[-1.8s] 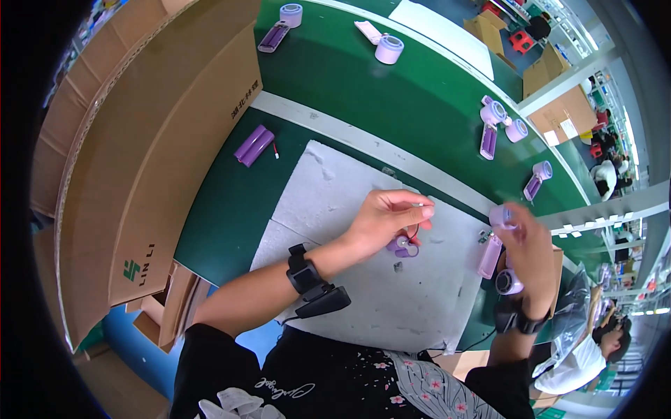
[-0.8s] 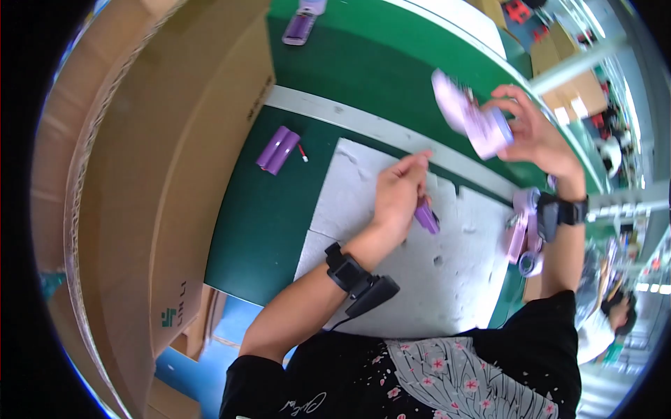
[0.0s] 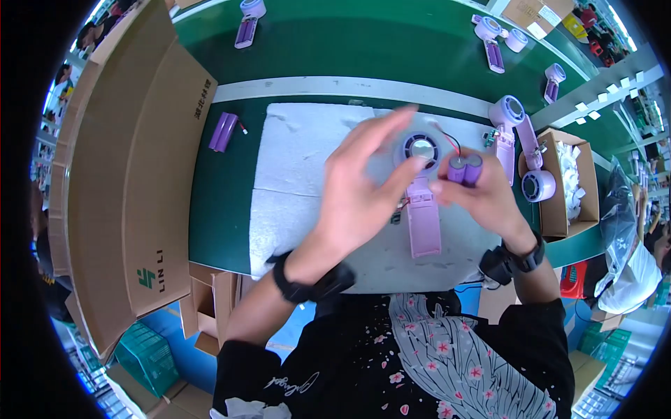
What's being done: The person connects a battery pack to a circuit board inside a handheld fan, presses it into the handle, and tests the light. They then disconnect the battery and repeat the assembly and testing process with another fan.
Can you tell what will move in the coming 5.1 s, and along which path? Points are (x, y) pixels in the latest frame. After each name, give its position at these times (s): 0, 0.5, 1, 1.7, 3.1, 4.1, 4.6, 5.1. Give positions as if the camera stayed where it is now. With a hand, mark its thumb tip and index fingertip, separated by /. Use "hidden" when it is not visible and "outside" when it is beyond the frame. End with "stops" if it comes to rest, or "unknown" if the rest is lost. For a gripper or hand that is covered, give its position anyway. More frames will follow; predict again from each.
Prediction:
lilac handheld fan with open handle: (421, 189) (422, 168) stops
purple battery pack with wires: (464, 171) (444, 202) (447, 220) (451, 220) (450, 217) (463, 202) (455, 208) (456, 200)
left hand: (426, 170)/(418, 130) (398, 216)/(401, 182) (399, 209)/(406, 187) (394, 204)/(412, 195) (415, 214)/(413, 198) (403, 213)/(410, 200) (416, 211)/(415, 199) (403, 213)/(413, 197)
right hand: (429, 201)/(432, 177) (420, 194)/(436, 188) (425, 211)/(431, 201) (428, 213)/(433, 208) (427, 215)/(428, 199) (437, 209)/(445, 190) (430, 210)/(434, 194) (423, 219)/(423, 203)

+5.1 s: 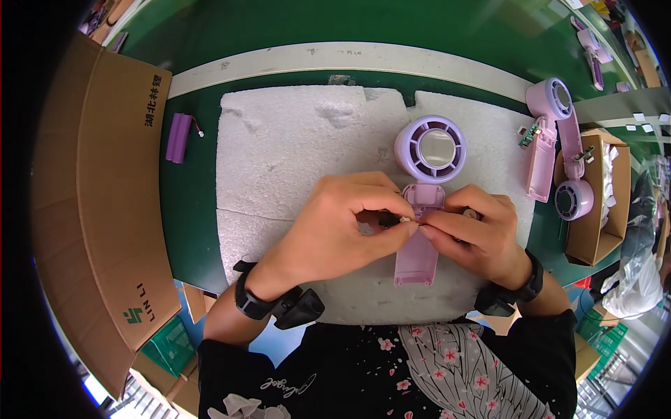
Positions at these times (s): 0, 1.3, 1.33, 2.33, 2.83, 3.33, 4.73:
purple battery pack with wires: (471, 216) (473, 220) (473, 220) (456, 226) (462, 225) (463, 220) (461, 233)
left hand: (402, 234)/(415, 217) (394, 230)/(421, 199) (396, 230)/(424, 200) (400, 223)/(419, 204) (406, 224)/(422, 206) (409, 225)/(424, 195) (408, 223)/(419, 196)
right hand: (427, 234)/(428, 220) (429, 238)/(433, 225) (429, 237)/(433, 223) (429, 225)/(431, 190) (432, 220)/(431, 191) (429, 218)/(432, 191) (439, 217)/(442, 204)

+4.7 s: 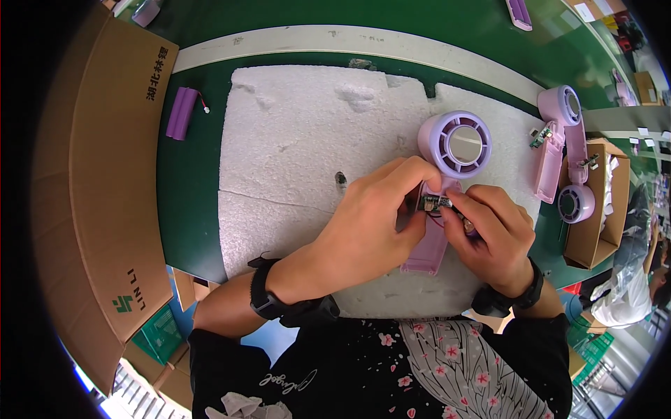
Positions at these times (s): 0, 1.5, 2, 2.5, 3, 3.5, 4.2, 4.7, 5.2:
lilac handheld fan with open handle: (442, 184) (413, 160) (411, 158) (400, 156) (383, 153) (395, 154) (408, 160) (412, 160) (417, 162)
purple battery pack with wires: (470, 227) (472, 204) (451, 196) (442, 191) (427, 184) (434, 185) (448, 204) (454, 255) (426, 256)
left hand: (418, 214)/(432, 188) (385, 192)/(423, 171) (381, 192)/(415, 170) (371, 188)/(401, 167) (360, 181)/(388, 158) (370, 181)/(396, 159) (382, 185)/(415, 162) (393, 200)/(419, 168) (402, 196)/(427, 168)
right hand: (448, 210)/(454, 197) (459, 228)/(456, 175) (469, 207)/(474, 194) (455, 218)/(457, 207) (443, 212)/(449, 202) (455, 212)/(459, 201) (446, 223)/(441, 171) (462, 297)/(418, 211) (425, 277)/(409, 232)

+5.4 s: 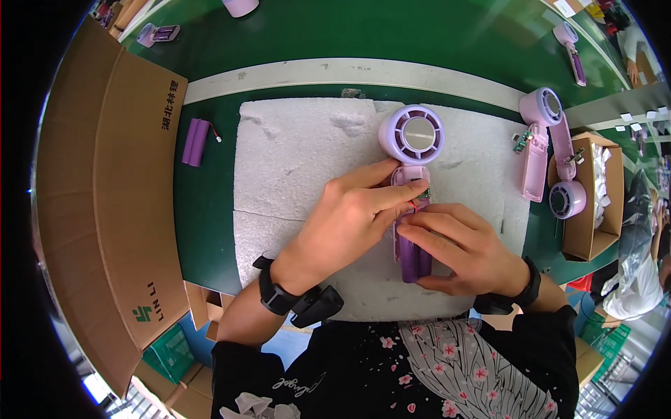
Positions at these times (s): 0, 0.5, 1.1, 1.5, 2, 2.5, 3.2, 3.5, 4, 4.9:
lilac handheld fan with open handle: (411, 177) (410, 178) (410, 179) (411, 178) (415, 176) (416, 178) (427, 186) (511, 20) stops
purple battery pack with wires: (414, 251) (411, 250) (414, 239) (414, 235) (417, 229) (416, 230) (423, 244) (515, 33) stops
lilac handheld fan with open handle: (538, 137) (538, 137) (538, 137) (538, 137) (538, 137) (538, 137) (538, 137) (538, 137) (532, 123) (447, 184)
purple battery pack with wires: (195, 141) (195, 141) (195, 141) (195, 141) (195, 141) (195, 141) (195, 141) (195, 141) (200, 138) (468, 220)
left hand: (398, 205)/(422, 180) (393, 204)/(420, 183) (402, 206)/(423, 185) (404, 205)/(425, 185) (417, 225)/(434, 183) (421, 229)/(439, 178) (432, 230)/(454, 189) (308, 144)/(289, 87) (204, 142)/(199, 116) (474, 202)/(459, 150)
right hand: (427, 278)/(403, 230) (420, 278)/(410, 229) (426, 270)/(425, 225) (427, 264)/(427, 229) (435, 259)/(436, 220) (431, 241)/(431, 200) (446, 255)/(441, 214) (452, 136)/(475, 81) (512, 141)/(534, 100) (475, 187)/(463, 158)

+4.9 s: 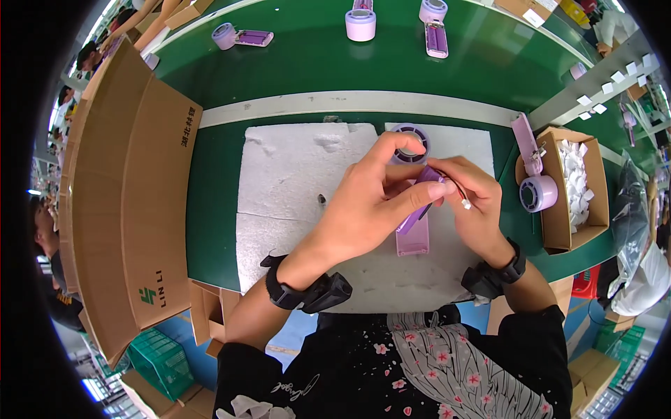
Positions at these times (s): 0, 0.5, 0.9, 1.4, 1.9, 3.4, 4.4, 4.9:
purple battery pack with wires: (419, 199) (465, 188) (431, 211) (434, 214) (433, 215) (451, 194) (448, 210) (447, 210)
left hand: (435, 193)/(420, 152) (398, 205)/(394, 163) (392, 218)/(399, 195) (395, 213)/(407, 197) (397, 221)/(410, 211) (410, 211)/(411, 204) (394, 216)/(402, 190) (397, 214)/(405, 186)
right hand: (438, 184)/(427, 160) (470, 155)/(450, 167) (411, 210)/(411, 196) (415, 211)/(416, 200) (418, 218)/(422, 213) (429, 209)/(423, 192) (421, 220)/(414, 207) (420, 216)/(416, 204)

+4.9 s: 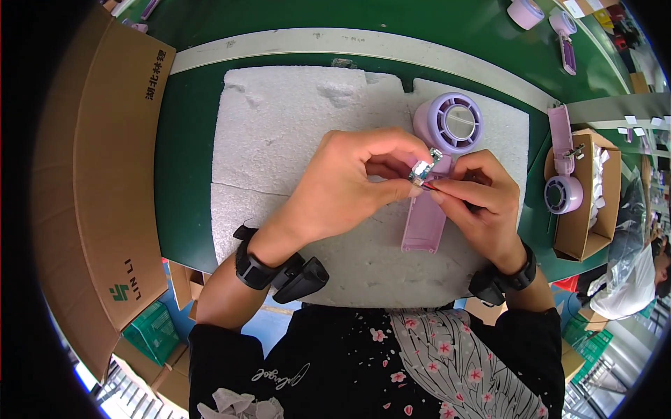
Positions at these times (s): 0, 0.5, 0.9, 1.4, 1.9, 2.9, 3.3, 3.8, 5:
lilac handheld fan with open handle: (438, 166) (438, 166) (438, 166) (438, 166) (438, 166) (438, 165) (438, 165) (438, 165) (431, 154)
left hand: (410, 194)/(425, 163) (411, 189)/(435, 159) (409, 185)/(433, 162) (411, 188)/(433, 172) (409, 190)/(432, 167) (414, 191)/(442, 162) (414, 189)/(441, 160) (415, 189)/(441, 160) (406, 186)/(438, 169)
right hand: (434, 196)/(432, 183) (434, 191)/(445, 161) (437, 186)/(446, 156) (438, 190)/(448, 160) (445, 190)/(452, 170) stops

